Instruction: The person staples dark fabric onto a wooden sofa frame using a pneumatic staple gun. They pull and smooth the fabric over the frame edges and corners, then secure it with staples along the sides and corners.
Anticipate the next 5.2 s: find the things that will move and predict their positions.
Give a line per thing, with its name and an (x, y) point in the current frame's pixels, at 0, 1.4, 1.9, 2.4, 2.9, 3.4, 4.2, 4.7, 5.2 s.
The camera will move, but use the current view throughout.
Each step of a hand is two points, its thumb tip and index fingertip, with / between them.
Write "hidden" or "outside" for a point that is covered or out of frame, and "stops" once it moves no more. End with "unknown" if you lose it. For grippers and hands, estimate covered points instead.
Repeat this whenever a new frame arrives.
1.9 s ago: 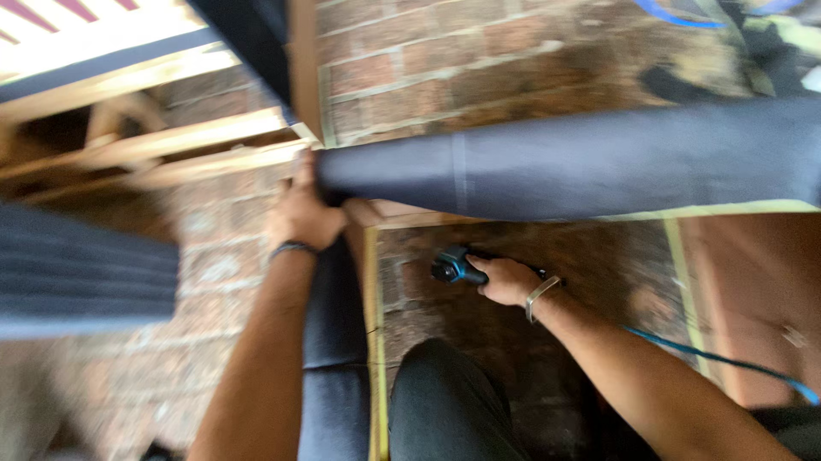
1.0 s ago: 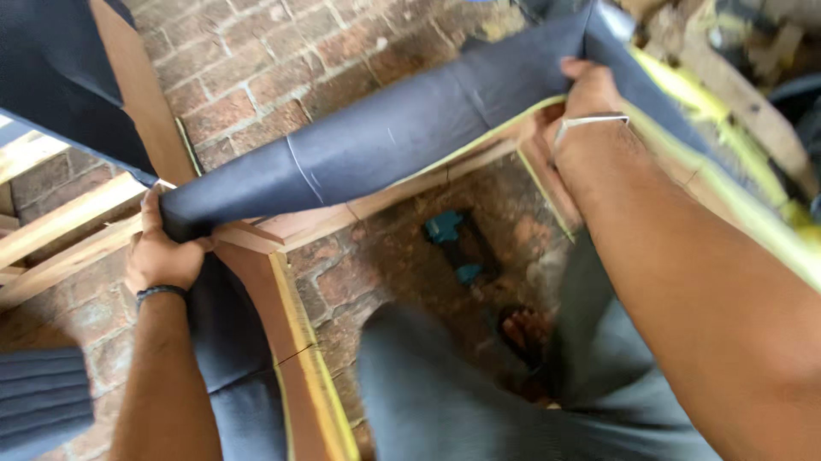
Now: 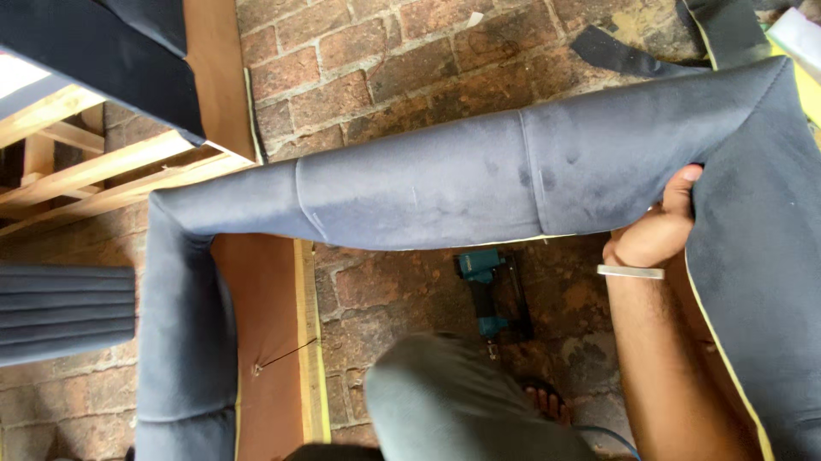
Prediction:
blue pneumatic staple gun: (490, 292) (490, 292) (490, 292) (490, 292) (490, 292) (490, 292) (490, 292) (505, 296) (591, 277)
dark grey sofa fabric cover: (423, 183) (424, 203) (390, 191) (388, 186) (419, 170) (422, 163) (409, 170) (391, 175) (398, 171)
left hand: (286, 348)/(208, 310) (556, 203)/(554, 106) (557, 199)/(556, 110) (571, 180)/(571, 97) (666, 179)/(763, 54) (668, 183)/(788, 53) (666, 171)/(751, 55) (661, 153)/(751, 58) (673, 166)/(758, 55)
right hand: (697, 167)/(701, 143) (675, 192)/(643, 167) (691, 185)/(697, 195) (649, 190)/(654, 182) (629, 178)/(616, 158) (608, 193)/(600, 177) (475, 305)/(486, 295) (479, 297)/(492, 282) (610, 301)/(612, 256)

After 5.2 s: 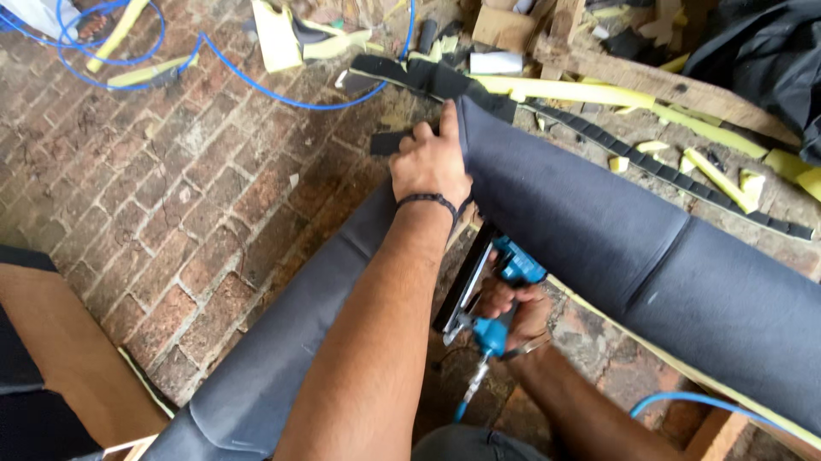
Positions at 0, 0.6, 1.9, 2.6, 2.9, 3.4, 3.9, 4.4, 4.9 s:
blue pneumatic staple gun: (494, 284) (475, 254) (468, 249) (479, 268) (476, 260) (478, 251) (480, 243) (475, 244) (452, 327)
dark grey sofa fabric cover: (289, 327) (277, 330) (279, 325) (267, 350) (272, 326) (274, 327) (272, 331) (268, 333) (326, 329)
left hand: (467, 179)/(445, 97) (461, 181)/(443, 103) (433, 171)/(439, 126) (454, 209)/(440, 132) (453, 158)/(482, 109) (453, 152)/(480, 108) (451, 169)/(485, 105) (438, 133)/(435, 88) (296, 276)/(286, 295)
right hand: (519, 290)/(494, 258) (500, 241)/(475, 235) (480, 229)/(484, 249) (493, 260)/(477, 267) (498, 251)/(488, 266) (503, 244)/(482, 249) (497, 225)/(500, 259) (491, 226)/(478, 237) (449, 308)/(448, 311)

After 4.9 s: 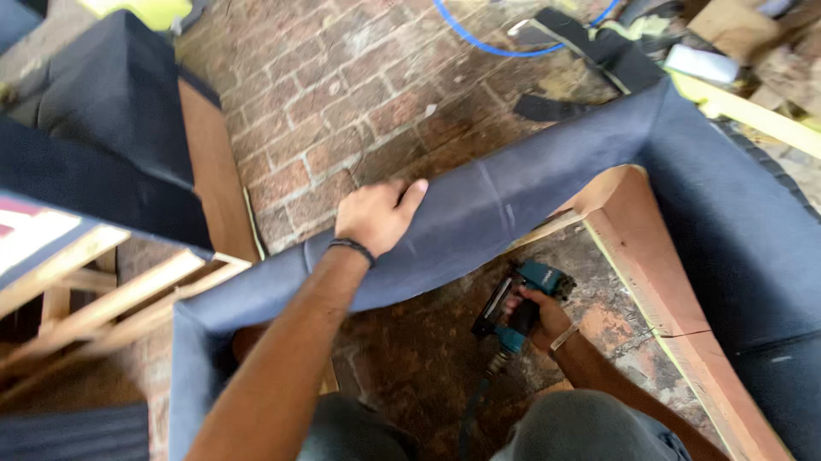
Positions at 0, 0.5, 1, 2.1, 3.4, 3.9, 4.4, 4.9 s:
blue pneumatic staple gun: (523, 302) (503, 357) (503, 357) (527, 320) (528, 299) (437, 328) (373, 374) (373, 374)
dark grey sofa fabric cover: (423, 243) (420, 236) (436, 247) (388, 253) (420, 220) (410, 234) (434, 217) (407, 241)
left hand: (423, 185)/(403, 200) (431, 182)/(411, 195) (485, 164)/(473, 159) (466, 208)/(487, 164) (428, 237)/(401, 194) (321, 236)/(317, 243) (324, 227)/(340, 222) (317, 233)/(324, 240)
right hand: (524, 287)/(521, 289) (534, 219)/(491, 215) (510, 230)/(499, 239) (515, 315)/(537, 304) (535, 283)/(511, 270) (460, 346)/(432, 307) (368, 355)/(370, 315) (335, 306)/(342, 292)

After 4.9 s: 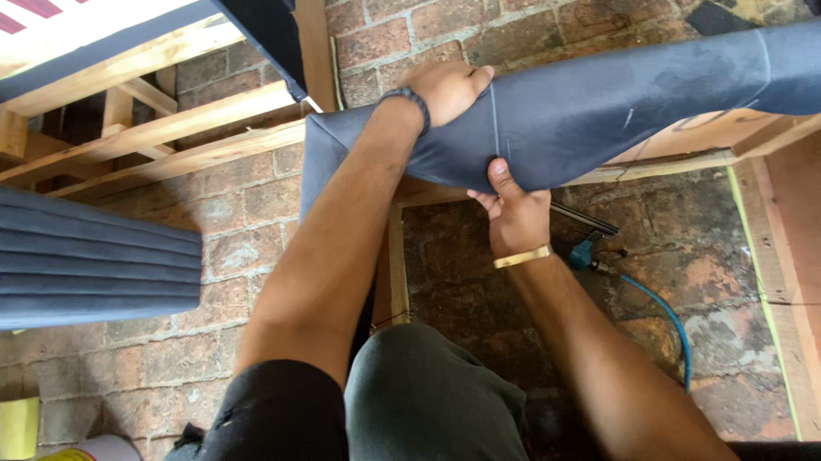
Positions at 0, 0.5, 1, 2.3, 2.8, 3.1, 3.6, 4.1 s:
blue pneumatic staple gun: (573, 236) (573, 236) (548, 225) (494, 214) (473, 227) (451, 214) (433, 226) (442, 217)
left hand: (488, 69)/(475, 87) (479, 164)/(493, 80) (480, 146)/(497, 60) (478, 120)/(503, 76) (426, 156)/(432, 80) (420, 123)/(436, 75) (390, 171)/(386, 87) (413, 96)/(403, 105)
right hand: (498, 158)/(497, 148) (482, 158)/(482, 153) (525, 259)/(542, 236) (503, 198)/(497, 209) (484, 220)/(486, 237) (463, 206)/(473, 231) (445, 217)/(454, 237) (455, 203)/(446, 211)

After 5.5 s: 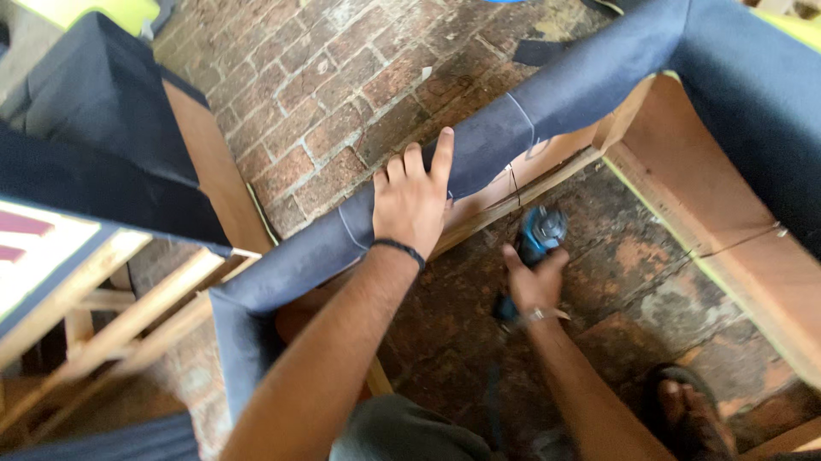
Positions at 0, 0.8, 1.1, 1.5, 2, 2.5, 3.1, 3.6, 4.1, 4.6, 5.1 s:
blue pneumatic staple gun: (534, 250) (469, 257) (516, 260) (507, 243) (482, 265) (436, 279) (455, 274) (540, 259) (540, 259) (540, 250) (576, 220)
dark grey sofa fabric cover: (455, 166) (460, 162) (458, 153) (452, 162) (436, 174) (436, 173) (433, 180) (494, 158) (495, 165) (455, 155) (459, 151)
left hand: (447, 199)/(446, 129) (435, 179)/(452, 136) (484, 191)/(458, 113) (472, 162)/(482, 107) (410, 238)/(384, 161) (394, 239)/(383, 172) (393, 220)/(371, 172) (586, 123)/(550, 57) (587, 127)/(599, 30) (586, 106)/(634, 20) (587, 117)/(630, 17)
right hand: (509, 248)/(533, 247) (480, 244)/(468, 243) (532, 251)/(517, 254) (520, 237)/(514, 254) (495, 254)/(472, 251) (454, 267)/(443, 271) (448, 269)/(440, 278) (616, 143)/(583, 143) (624, 88)/(629, 74) (511, 254)/(535, 245) (546, 228)/(569, 231)

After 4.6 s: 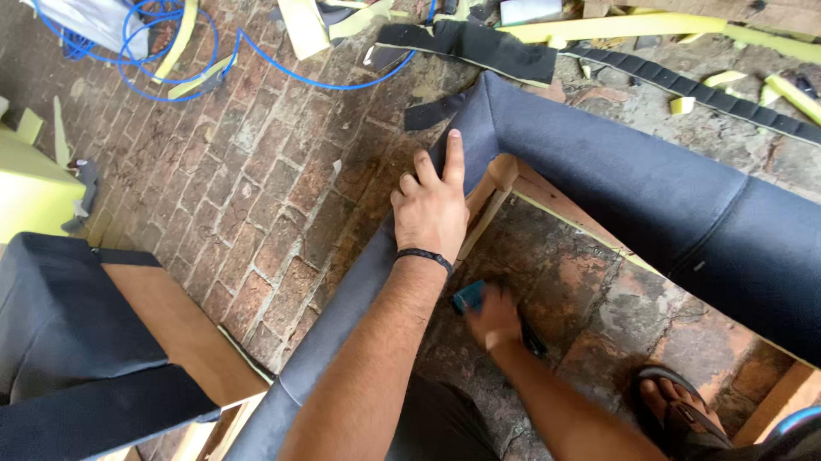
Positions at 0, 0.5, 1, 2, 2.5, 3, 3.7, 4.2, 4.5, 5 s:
blue pneumatic staple gun: (485, 311) (499, 282) (512, 240) (479, 275) (473, 281) (430, 365) (390, 438) outside outside outside
dark grey sofa fabric cover: (359, 295) (359, 293) (372, 282) (402, 267) (391, 263) (350, 310) (266, 432) outside outside outside
left hand: (455, 201)/(454, 135) (460, 210)/(449, 135) (463, 200)/(451, 135) (416, 231)/(403, 177) (388, 227)/(390, 188) (273, 423)/(246, 399) outside outside outside outside
right hand: (469, 312)/(488, 293) (485, 284)/(509, 274) (523, 239)/(502, 238) (479, 265)/(469, 270) (480, 263)/(488, 275) (452, 366)/(448, 341) (417, 381)/(409, 390) (442, 435)/(430, 445) (453, 446)/(435, 459) outside

